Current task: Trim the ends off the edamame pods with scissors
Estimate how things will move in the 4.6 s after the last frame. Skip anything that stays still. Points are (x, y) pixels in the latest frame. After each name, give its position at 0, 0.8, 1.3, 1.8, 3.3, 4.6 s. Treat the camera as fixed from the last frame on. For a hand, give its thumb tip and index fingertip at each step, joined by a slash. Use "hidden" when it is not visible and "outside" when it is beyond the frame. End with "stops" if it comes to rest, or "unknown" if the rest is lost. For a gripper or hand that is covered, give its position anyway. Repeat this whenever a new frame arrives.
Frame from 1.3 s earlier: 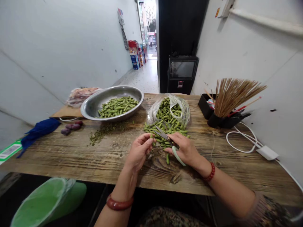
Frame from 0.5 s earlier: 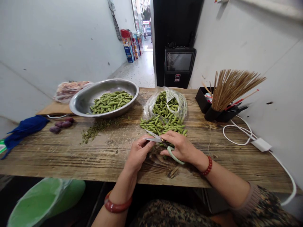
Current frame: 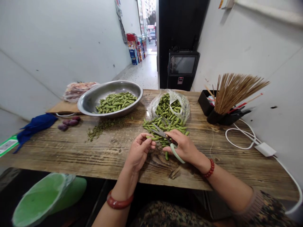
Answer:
left hand: (153, 139)/(151, 137) (152, 139)/(150, 138) (146, 136)/(144, 135) (148, 143)/(148, 143) (160, 142)/(160, 140) (155, 140)/(153, 139)

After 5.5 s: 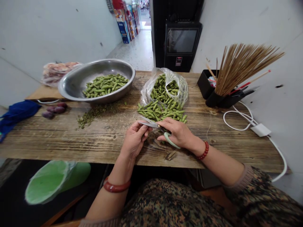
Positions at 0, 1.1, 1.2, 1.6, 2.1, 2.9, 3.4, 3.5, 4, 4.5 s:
scissors with pale green handles: (160, 129) (166, 122) (166, 122) (182, 107) (181, 103) (167, 117) (166, 118) (166, 118) (168, 115) (165, 117)
handful of green edamame pods: hidden hidden hidden (149, 104) (163, 108) (148, 113) (148, 110) (148, 110) (148, 108) hidden
left hand: (150, 125)/(148, 125) (146, 125)/(151, 124) (145, 123)/(148, 125) (154, 108)/(150, 107) (168, 111)/(165, 109) (157, 114)/(157, 113) (159, 115)/(159, 115) (158, 115)/(158, 115) (154, 110)/(151, 112) (156, 112)/(156, 111)
right hand: (159, 139)/(156, 125) (162, 131)/(161, 118) (162, 131)/(161, 118) (172, 108)/(172, 100) (174, 105)/(172, 101) (163, 128)/(161, 113) stops

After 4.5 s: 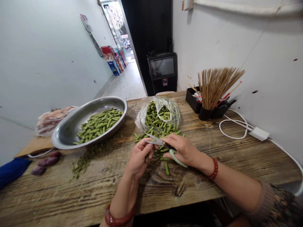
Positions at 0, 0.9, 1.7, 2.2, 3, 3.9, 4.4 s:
left hand: (154, 144)/(154, 141) (157, 144)/(157, 145) (156, 145)/(157, 145) (154, 149)/(159, 145) (151, 143)/(153, 139) (153, 144)/(155, 143) (153, 144)/(151, 144)

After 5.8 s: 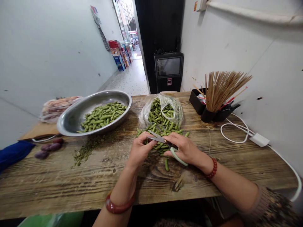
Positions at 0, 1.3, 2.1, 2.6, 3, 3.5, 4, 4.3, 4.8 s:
handful of green edamame pods: (147, 141) (145, 146) (137, 142) hidden hidden hidden hidden (148, 140) (147, 141)
left hand: (157, 141)/(157, 141) (151, 135)/(148, 137) (140, 131)/(139, 135) (154, 142)/(156, 143) (154, 142)/(154, 146) (158, 146)/(160, 146) (158, 147)/(160, 147) (154, 139)/(154, 138) (157, 139)/(157, 137)
right hand: (165, 155)/(162, 141) (165, 153)/(163, 136) (167, 149)/(164, 137) (167, 149)/(164, 136) (167, 148)/(164, 136) (166, 149)/(164, 136) (167, 148)/(164, 136) (166, 149)/(164, 135) (166, 155)/(161, 139)

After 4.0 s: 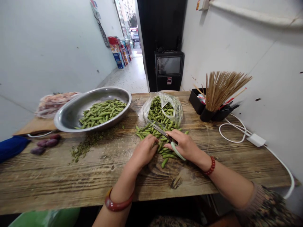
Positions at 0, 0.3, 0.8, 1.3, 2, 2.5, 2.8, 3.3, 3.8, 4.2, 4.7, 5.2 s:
handful of green edamame pods: hidden (148, 138) (147, 138) (147, 139) (147, 139) (145, 138) (142, 142) (143, 140) (140, 138) (150, 139) (147, 139) (144, 139)
left hand: (157, 145)/(159, 145) (154, 137)/(153, 136) (156, 137)/(157, 135) (157, 139)/(158, 137) (156, 138)/(156, 136) (154, 136)/(153, 135) (148, 131)/(145, 131) (151, 134)/(148, 134) (143, 131)/(143, 128) (157, 139)/(155, 141) (157, 144)/(156, 146) (153, 135)/(154, 131)
right hand: (166, 146)/(163, 134) (165, 147)/(164, 133) (165, 153)/(161, 136) (164, 154)/(161, 139) (164, 154)/(161, 138) (165, 149)/(163, 136) (164, 150)/(163, 133) (164, 151)/(163, 134) (166, 146)/(165, 133) stops

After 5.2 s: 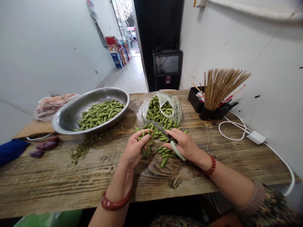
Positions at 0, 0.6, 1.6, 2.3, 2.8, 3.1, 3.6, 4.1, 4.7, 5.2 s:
scissors with pale green handles: (169, 137) (166, 141) (168, 139) (166, 141) (165, 142) (166, 142) (168, 138) (169, 137) (185, 122) (186, 122)
handful of green edamame pods: (143, 139) (143, 139) (147, 141) (143, 144) (148, 144) (150, 145) (140, 146) hidden hidden hidden
pile of loose edamame pods: (158, 139) (158, 139) (158, 139) (158, 139) (158, 139) (158, 139) (158, 139) (158, 139) (169, 140) (163, 139)
left hand: (151, 135)/(153, 131) (152, 137)/(149, 134) (153, 135)/(152, 136) (147, 131)/(143, 135) (151, 130)/(151, 135) (154, 132)/(153, 137) (145, 131)/(142, 134) unknown
right hand: (165, 146)/(163, 133) (163, 152)/(160, 137) (164, 150)/(161, 137) (163, 153)/(160, 137) (162, 154)/(159, 138) (163, 151)/(160, 138) (165, 146)/(163, 134) (165, 146)/(164, 133) (178, 122)/(177, 117) (178, 123)/(178, 116)

